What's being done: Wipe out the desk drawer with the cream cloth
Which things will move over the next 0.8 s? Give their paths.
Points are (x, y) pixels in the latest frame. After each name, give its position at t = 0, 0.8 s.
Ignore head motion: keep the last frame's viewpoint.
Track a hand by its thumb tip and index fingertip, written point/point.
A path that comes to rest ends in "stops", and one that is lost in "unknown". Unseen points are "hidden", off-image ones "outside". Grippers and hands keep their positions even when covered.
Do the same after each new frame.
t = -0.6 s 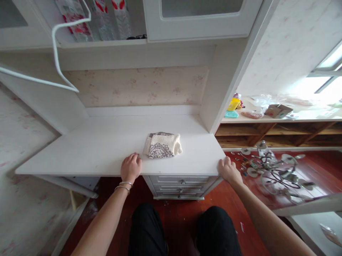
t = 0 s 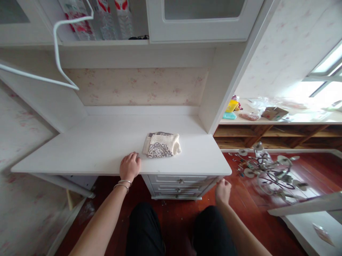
right hand: (220, 178)/(215, 179) (179, 183)/(177, 183)

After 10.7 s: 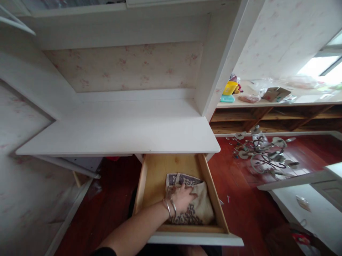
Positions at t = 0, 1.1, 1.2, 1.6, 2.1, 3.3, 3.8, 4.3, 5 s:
cream patterned cloth: (189, 200) (168, 168) (171, 168) (186, 171) (177, 197) (182, 168) (190, 192) (166, 199) (166, 170)
left hand: (190, 211)/(198, 197) (168, 169)/(176, 167) (172, 169)/(179, 168) (190, 174)/(195, 174) (174, 204)/(183, 200) (185, 176)/(190, 167) (194, 206)/(201, 194) (166, 209)/(176, 200) (168, 179)/(175, 168)

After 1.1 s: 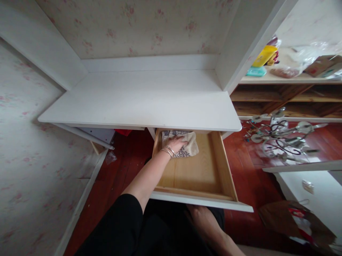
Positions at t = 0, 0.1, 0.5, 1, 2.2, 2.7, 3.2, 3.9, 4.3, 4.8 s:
cream patterned cloth: (180, 144) (183, 144) (199, 148) (189, 169) (194, 145) (201, 167) (178, 171) (178, 146) (199, 150) (190, 172)
left hand: (181, 145)/(188, 144) (184, 145)/(191, 144) (203, 151)/(208, 152) (186, 175)/(195, 173) (198, 152)/(203, 144) (206, 179)/(213, 170) (178, 178)/(188, 172) (180, 154)/(188, 145) (205, 162)/(210, 154) (189, 180)/(197, 177)

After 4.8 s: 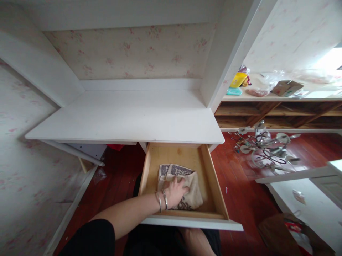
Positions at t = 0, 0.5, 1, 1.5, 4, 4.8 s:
cream patterned cloth: (181, 187) (166, 168) (168, 161) (167, 167) hidden (159, 159)
left hand: (180, 195)/(188, 192) (165, 176)/(174, 169) (171, 181)/(174, 163) (169, 177)/(173, 167) unknown

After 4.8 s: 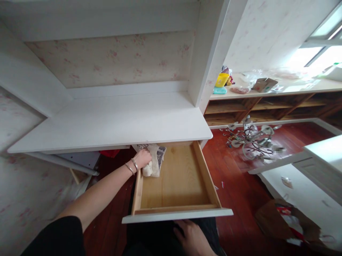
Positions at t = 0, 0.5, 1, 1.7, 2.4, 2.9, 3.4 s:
cream patterned cloth: (152, 159) (160, 169) (159, 153) (192, 154) (167, 159) (150, 163) (152, 161)
left hand: (149, 160)/(149, 162) (154, 164)/(156, 165) (162, 148)/(163, 148) (197, 164)/(198, 160) unknown

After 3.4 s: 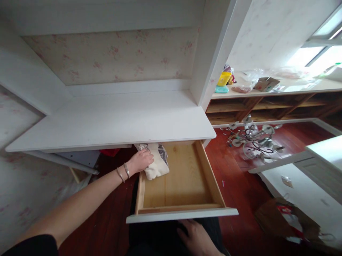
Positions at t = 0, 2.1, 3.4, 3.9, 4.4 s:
cream patterned cloth: (154, 160) (212, 185) (199, 152) (210, 195) (141, 200)
left hand: (150, 161)/(150, 163) (217, 190)/(223, 190) (207, 156)/(213, 149) (214, 218)/(219, 210) (139, 212)/(147, 211)

